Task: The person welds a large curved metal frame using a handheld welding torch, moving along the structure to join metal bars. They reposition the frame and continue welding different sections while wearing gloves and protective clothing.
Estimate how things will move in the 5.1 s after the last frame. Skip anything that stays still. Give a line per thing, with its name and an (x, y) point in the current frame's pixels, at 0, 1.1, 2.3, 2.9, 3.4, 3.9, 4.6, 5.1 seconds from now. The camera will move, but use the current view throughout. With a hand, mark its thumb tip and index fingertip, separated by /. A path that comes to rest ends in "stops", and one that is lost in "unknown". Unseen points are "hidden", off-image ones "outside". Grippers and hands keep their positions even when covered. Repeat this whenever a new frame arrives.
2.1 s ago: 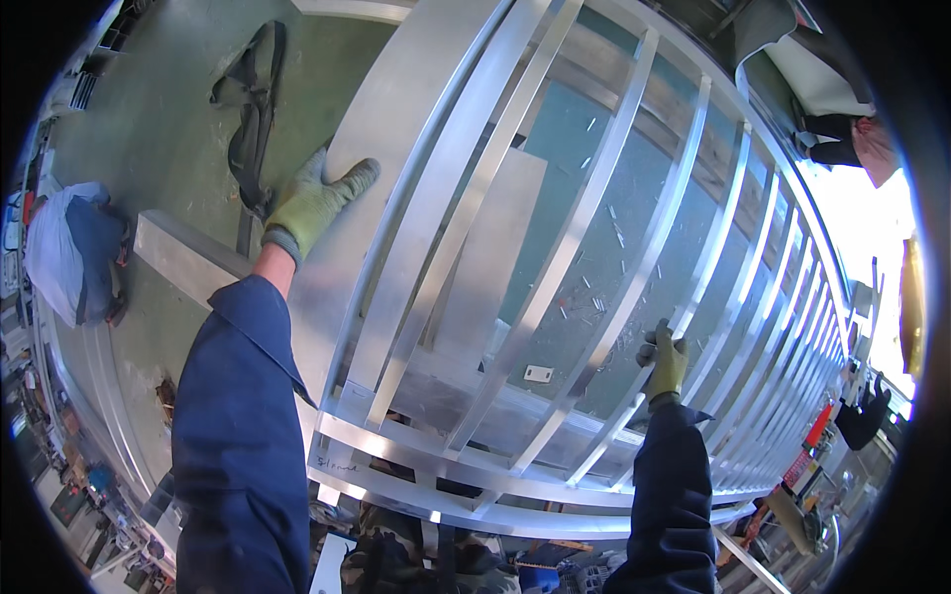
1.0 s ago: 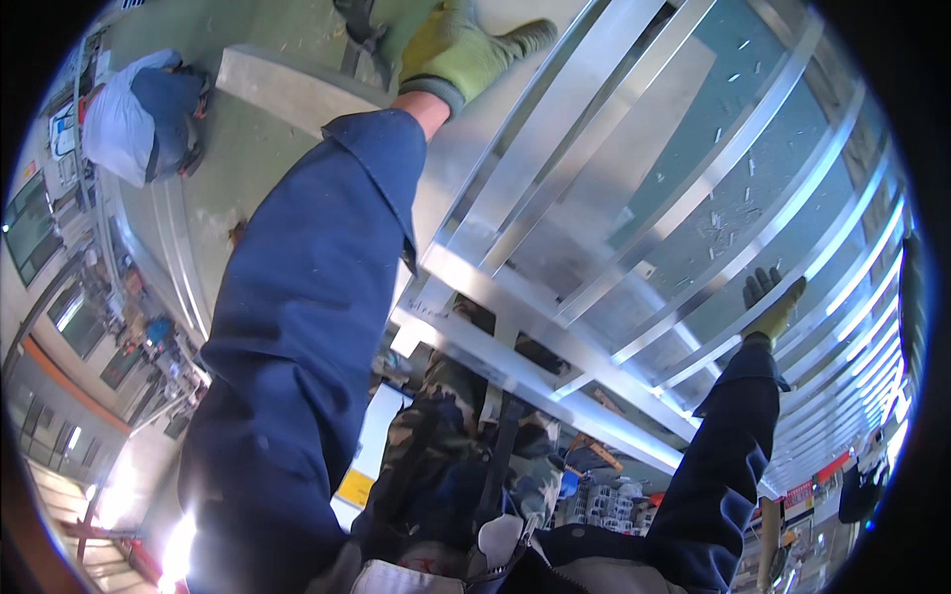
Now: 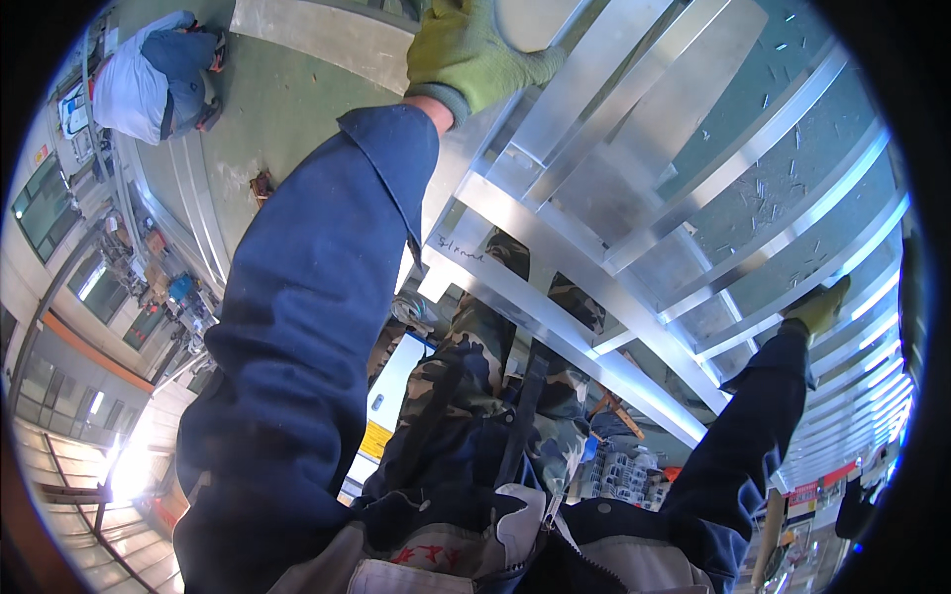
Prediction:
large silver metal railing frame: (736, 223) (738, 253) (776, 301) (815, 363) (815, 348) (814, 378) stops
left hand: (554, 53)/outside (563, 54)/outside (542, 31)/outside (690, 377)/(720, 370) (690, 368)/(716, 352) (584, 413)/(585, 396) (602, 426)/(589, 412) (639, 450)/(640, 435)
right hand: (842, 282)/(830, 272) (643, 383)/(618, 357) (626, 355)/(602, 328) (683, 397)/(676, 381) (682, 398)/(673, 378) (633, 389)/(632, 382) (631, 344)/(635, 344) (638, 380)/(639, 375)

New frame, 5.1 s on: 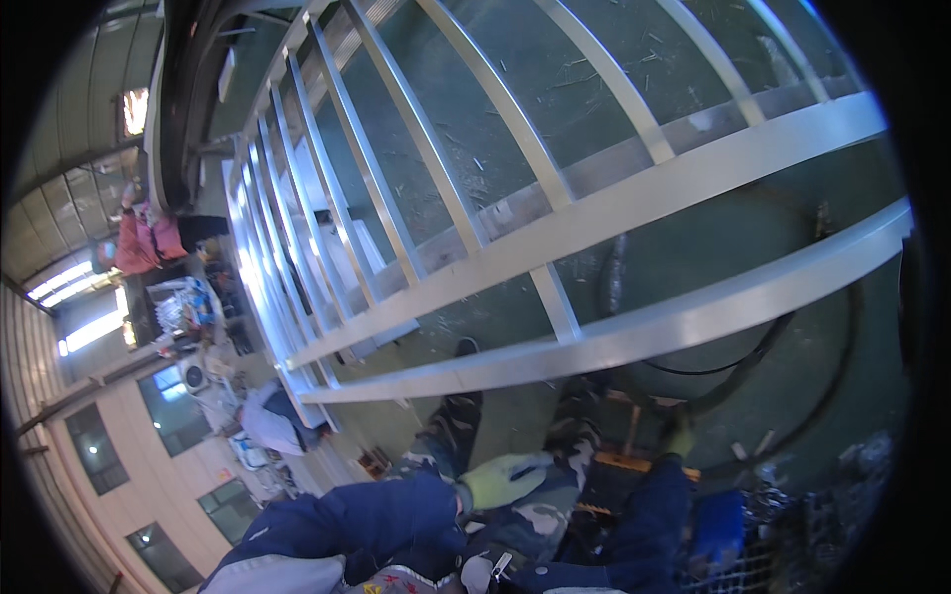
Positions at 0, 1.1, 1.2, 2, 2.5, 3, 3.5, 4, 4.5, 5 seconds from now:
handheld welding torch with hose: hidden (661, 529) (672, 548) (742, 591) hidden (96, 422) (182, 340) (212, 353) (254, 381) (293, 372)
left hand: (545, 481)/(551, 462) outside/(629, 586) outside outside/(498, 593) outside outside (251, 510)/(276, 490) (382, 408)/(405, 396) (409, 384)/(421, 381) (404, 387)/(418, 388)
right hand: (680, 412)/(688, 405) (586, 581)/(590, 556) outside/(597, 570) (737, 561)/(732, 542) outside (131, 468)/(136, 450) (163, 368)/(187, 348) (199, 365)/(222, 347) (251, 388)/(262, 380) (288, 384)/(300, 378)

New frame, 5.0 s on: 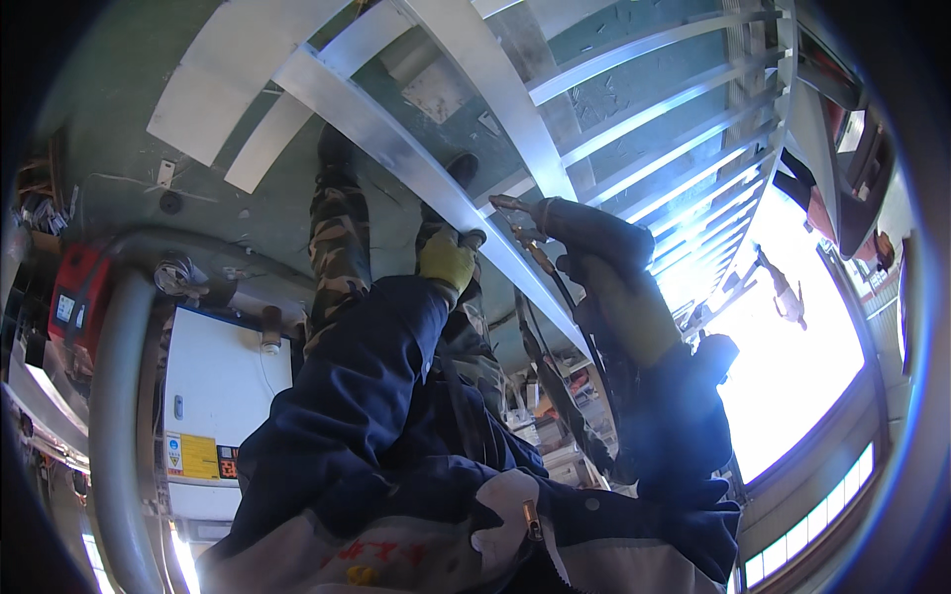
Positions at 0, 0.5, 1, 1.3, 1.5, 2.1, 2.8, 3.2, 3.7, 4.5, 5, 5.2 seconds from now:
handheld welding torch with hose: (591, 238) (569, 216) (556, 202) (547, 196) (545, 192) (539, 186) (537, 184) (543, 191) (560, 209) (660, 286) (629, 273) (608, 280)
left hand: (476, 236)/(460, 228) (486, 244)/(466, 241) (490, 248)/(472, 241) (491, 249)/(474, 241) (492, 248)/(474, 241) (491, 249)/(477, 243) (492, 245)/(478, 239) (492, 245)/(477, 241) (491, 244)/(470, 243) (450, 223)/(436, 222) (564, 401)/(553, 387) (589, 430)/(572, 432)
right hand: (588, 268)/(575, 249) (565, 246)/(557, 242) (553, 230)/(544, 227) (543, 221)/(533, 216) (538, 215)/(527, 208) (533, 206)/(519, 193) (530, 204)/(515, 181) (539, 219)/(519, 194) (565, 237)/(533, 201) (678, 305)/(640, 282) (640, 281)/(609, 289) (606, 272)/(578, 278)

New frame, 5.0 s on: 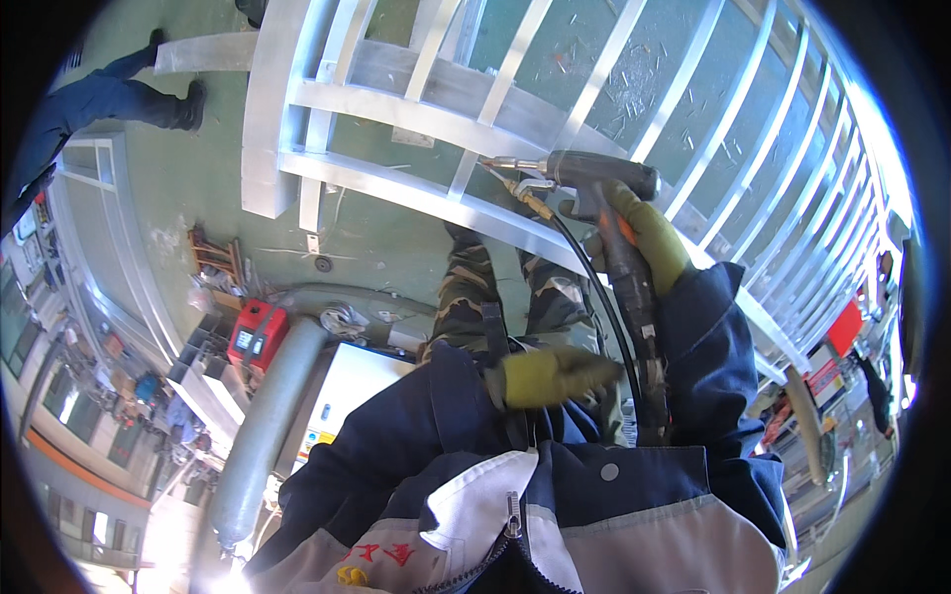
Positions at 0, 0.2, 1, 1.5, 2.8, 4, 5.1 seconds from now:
handheld welding torch with hose: (600, 181) (588, 203) (566, 200) (562, 201) (560, 202) (562, 206) (716, 267)
left hand: (601, 379)/(605, 368) (632, 419)/(627, 428) (614, 380)/(613, 386) (611, 375)/(608, 385) (609, 376)/(606, 387) (609, 395)/(609, 399) (568, 415)/(572, 401)
right hand: (614, 183)/(595, 213) (598, 199)/(580, 221) (550, 193)/(537, 207) (546, 194)/(533, 207) (542, 197)/(532, 207) (548, 197)/(540, 218) (721, 290)/(690, 275)

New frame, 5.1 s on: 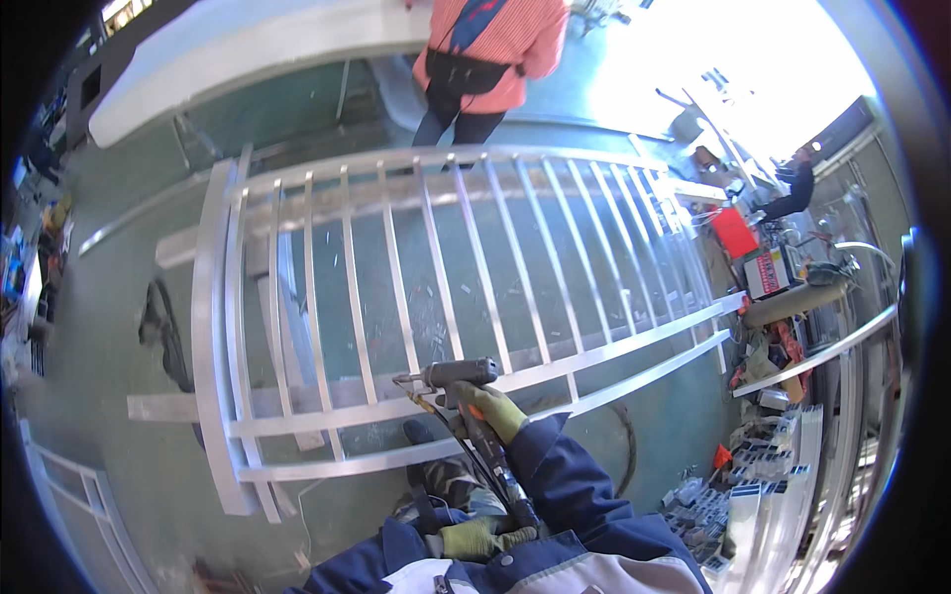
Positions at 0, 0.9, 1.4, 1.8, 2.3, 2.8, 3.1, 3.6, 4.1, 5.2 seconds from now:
handheld welding torch with hose: (459, 380) (655, 364) (677, 337) (686, 352) (648, 338) (628, 335) (620, 346) (600, 360) (580, 373) (572, 378)
left hand: (474, 534)/(480, 528) (718, 568)/(766, 516) (815, 505)/(829, 486) (548, 449)/(559, 423) (530, 442)/(528, 449) (527, 431)/(525, 442) (529, 433)/(524, 444) (540, 424)/(536, 433) (553, 412)/(554, 421) (561, 411)/(561, 417)
right hand: (460, 387)/(452, 398) (655, 376)/(637, 373) (684, 349)/(667, 350) (690, 363)/(675, 360) (668, 338)/(638, 343) (636, 339)/(625, 343) (629, 350)/(619, 354) (608, 365)/(600, 366) (584, 378)/(585, 379) (574, 387)/(594, 386)

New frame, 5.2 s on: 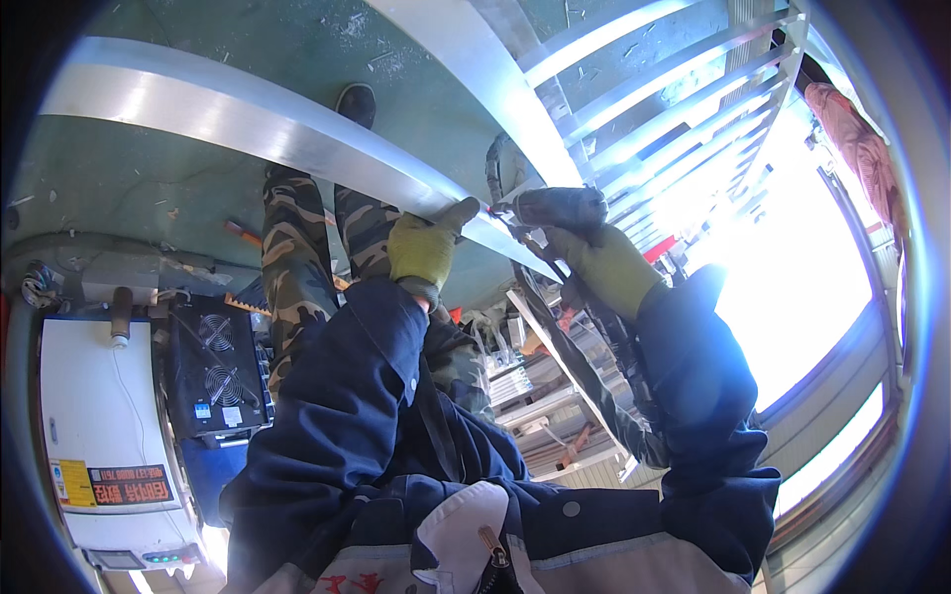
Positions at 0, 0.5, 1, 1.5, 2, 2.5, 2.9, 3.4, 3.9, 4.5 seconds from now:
handheld welding torch with hose: (557, 212) (555, 207) (558, 213) (569, 225) (699, 283) (693, 371) (611, 329) (618, 288) (614, 278) (609, 272)
left hand: (473, 208)/(454, 204) (474, 205)/(458, 199) (473, 205)/(458, 201) (470, 208)/(449, 204) (454, 190)/(431, 189) (538, 505)/(524, 492) (586, 497)/(556, 486) (639, 429)/(617, 429) (639, 414)/(618, 428) (637, 411)/(612, 420)
right hand: (554, 237)/(558, 259) (551, 230)/(550, 237) (558, 236)/(556, 250) (567, 250)/(571, 267) (675, 316)/(662, 292) (691, 348)/(675, 340) (594, 278)/(582, 268) (566, 242)/(555, 233) (560, 226)/(543, 223) (554, 219)/(539, 217)

